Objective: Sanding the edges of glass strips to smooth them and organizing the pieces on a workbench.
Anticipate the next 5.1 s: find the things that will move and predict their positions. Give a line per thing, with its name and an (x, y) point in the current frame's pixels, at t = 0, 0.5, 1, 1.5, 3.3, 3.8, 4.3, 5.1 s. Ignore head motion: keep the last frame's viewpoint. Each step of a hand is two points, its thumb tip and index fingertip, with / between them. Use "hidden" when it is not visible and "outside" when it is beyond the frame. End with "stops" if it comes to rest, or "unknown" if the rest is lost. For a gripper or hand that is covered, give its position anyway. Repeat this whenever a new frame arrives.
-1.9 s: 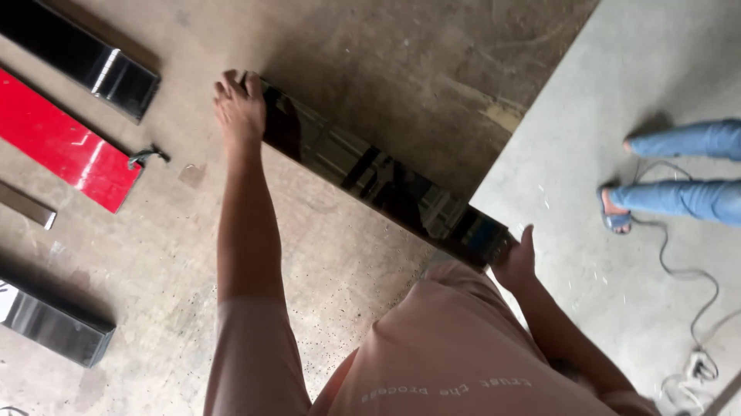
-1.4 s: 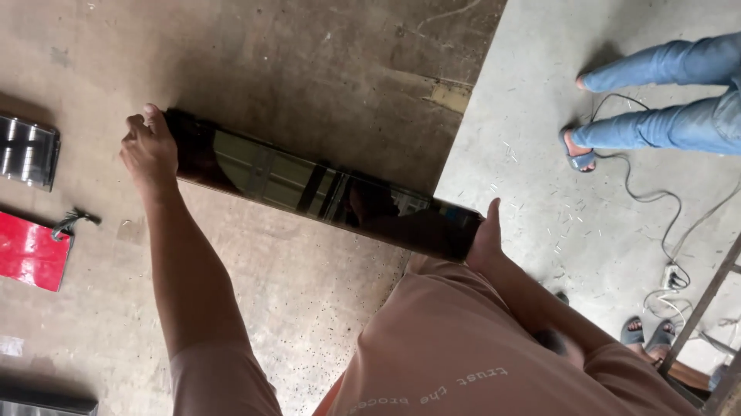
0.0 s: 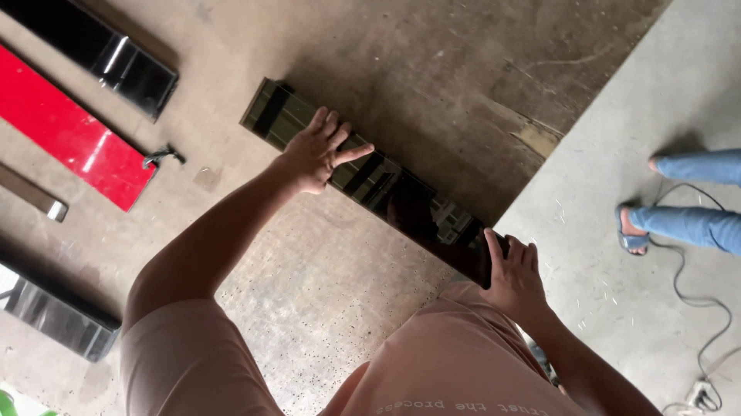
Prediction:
stack of dark glass strips: (376, 185) (375, 184) (384, 184) (394, 195) (319, 329) outside outside outside
left hand: (324, 181)/(368, 147) (250, 162)/(253, 154) (306, 197)/(307, 192) (296, 173)/(328, 169) (207, 395)/(232, 338) outside outside outside
right hand: (478, 287)/(490, 228) (547, 255)/(543, 247) (512, 257)/(498, 251) (527, 261)/(513, 254) unknown

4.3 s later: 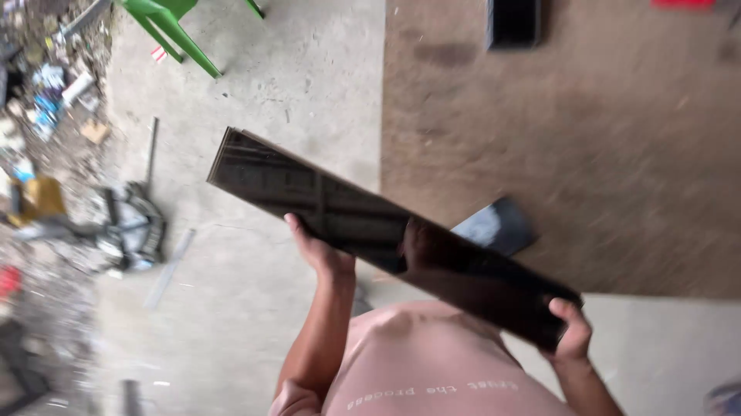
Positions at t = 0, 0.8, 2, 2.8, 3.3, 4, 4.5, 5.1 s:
stack of dark glass strips: (391, 237) (343, 97) outside outside outside outside outside outside
left hand: (291, 224)/(308, 201) outside outside outside outside outside outside outside
right hand: (556, 312)/(548, 301) (404, 198)/(403, 195) outside/(428, 7) outside/(453, 17) (443, 36)/(440, 39) (463, 40)/(446, 58) (477, 43)/(446, 27) outside

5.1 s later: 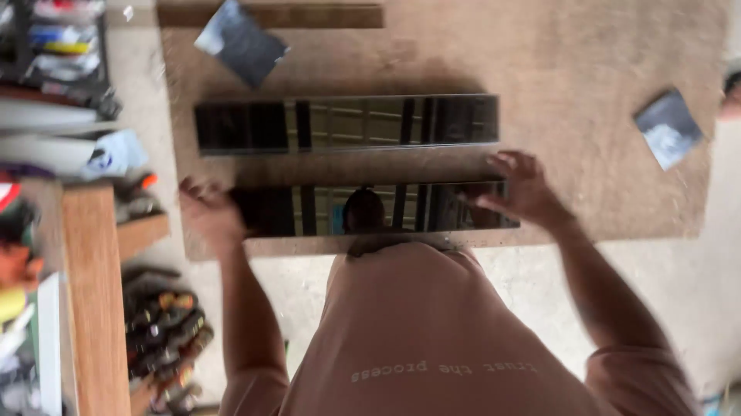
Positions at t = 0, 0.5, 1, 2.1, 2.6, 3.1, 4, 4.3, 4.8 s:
single tinted glass strip: hidden hidden (368, 208) (433, 200) (569, 157) (595, 114) (605, 99) (609, 90) (606, 81)
folded grey sandpaper sheet: (668, 128) (668, 128) (668, 128) (668, 128) (668, 128) (668, 128) (668, 128) (663, 125) (621, 42)
left hand: (214, 184)/(198, 187) (233, 176)/(208, 175) (200, 184)/(205, 186) (216, 224)/(257, 209) (408, 175)/(435, 153) (491, 172)/(499, 146) (495, 169)/(502, 144) (502, 160)/(505, 136) (465, 166)/(484, 153)
right hand: (485, 197)/(493, 157) (450, 213)/(458, 167) (451, 197)/(459, 178) (576, 150)/(583, 158) (668, 88)/(676, 91) (672, 27)/(682, 35) (679, 49)/(703, 14) (646, 125)/(681, 99) (596, 140)/(575, 115)

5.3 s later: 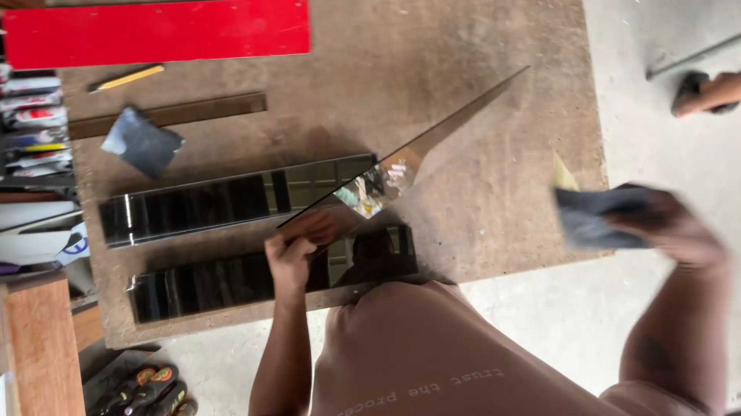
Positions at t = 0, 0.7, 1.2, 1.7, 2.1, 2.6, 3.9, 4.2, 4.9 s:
single tinted glass strip: (399, 168) (421, 165) (405, 168) (401, 161) (404, 164) (406, 170) (411, 171) (405, 178) (419, 174)
folded grey sandpaper sheet: (602, 217) (501, 241) (442, 192) (328, 195) (345, 196) (449, 133) (541, 80) (576, 54) (405, 214)
left hand: (321, 245)/(324, 215) (319, 246)/(324, 217) (324, 243)/(328, 213) (316, 225)/(323, 229) (319, 227)/(323, 242) (329, 237)/(336, 215) (307, 259)/(309, 242) (299, 264)/(302, 266) (327, 248)/(340, 223)
right hand: (603, 210)/(606, 198) (490, 239)/(521, 218) (459, 210)/(457, 211) (323, 216)/(285, 197) (339, 211)/(305, 188) (433, 160)/(430, 163) (531, 102)/(507, 71) (566, 81)/(551, 43) (415, 226)/(366, 208)

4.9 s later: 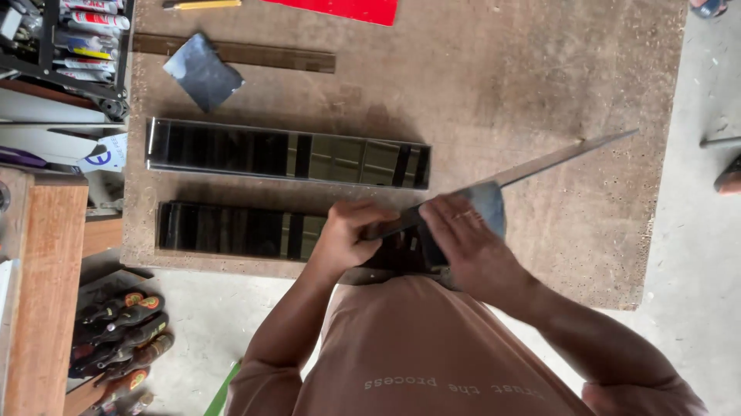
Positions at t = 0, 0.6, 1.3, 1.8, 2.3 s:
single tinted glass strip: (500, 181) (469, 194) (477, 197) (487, 189) (515, 193)
folded grey sandpaper sheet: (472, 217) (421, 242) (430, 249) (426, 248) (445, 222)
left hand: (379, 230)/(404, 209) (374, 230)/(364, 154) (385, 233)/(392, 184) (380, 228)/(388, 168) (384, 218)/(378, 144)
right hand: (470, 232)/(430, 200) (404, 261)/(362, 224) (404, 262)/(368, 234) (403, 265)/(372, 235) (418, 251)/(369, 231)

